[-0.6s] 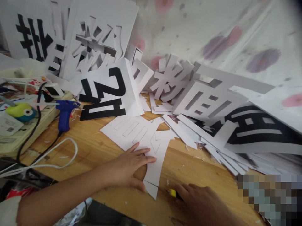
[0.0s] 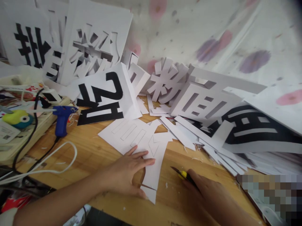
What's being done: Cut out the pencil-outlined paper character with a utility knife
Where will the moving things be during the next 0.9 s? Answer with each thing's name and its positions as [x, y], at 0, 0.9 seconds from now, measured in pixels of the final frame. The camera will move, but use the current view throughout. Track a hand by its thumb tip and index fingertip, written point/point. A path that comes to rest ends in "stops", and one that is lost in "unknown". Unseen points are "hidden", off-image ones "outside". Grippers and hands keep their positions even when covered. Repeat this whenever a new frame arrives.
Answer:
yellow and black utility knife: [184, 175] [189, 162]
small white paper offcut: [150, 194] [144, 212]
left hand: [147, 199]/[156, 161] [141, 163]/[152, 151]
right hand: [186, 179]/[189, 185] [188, 167]/[190, 170]

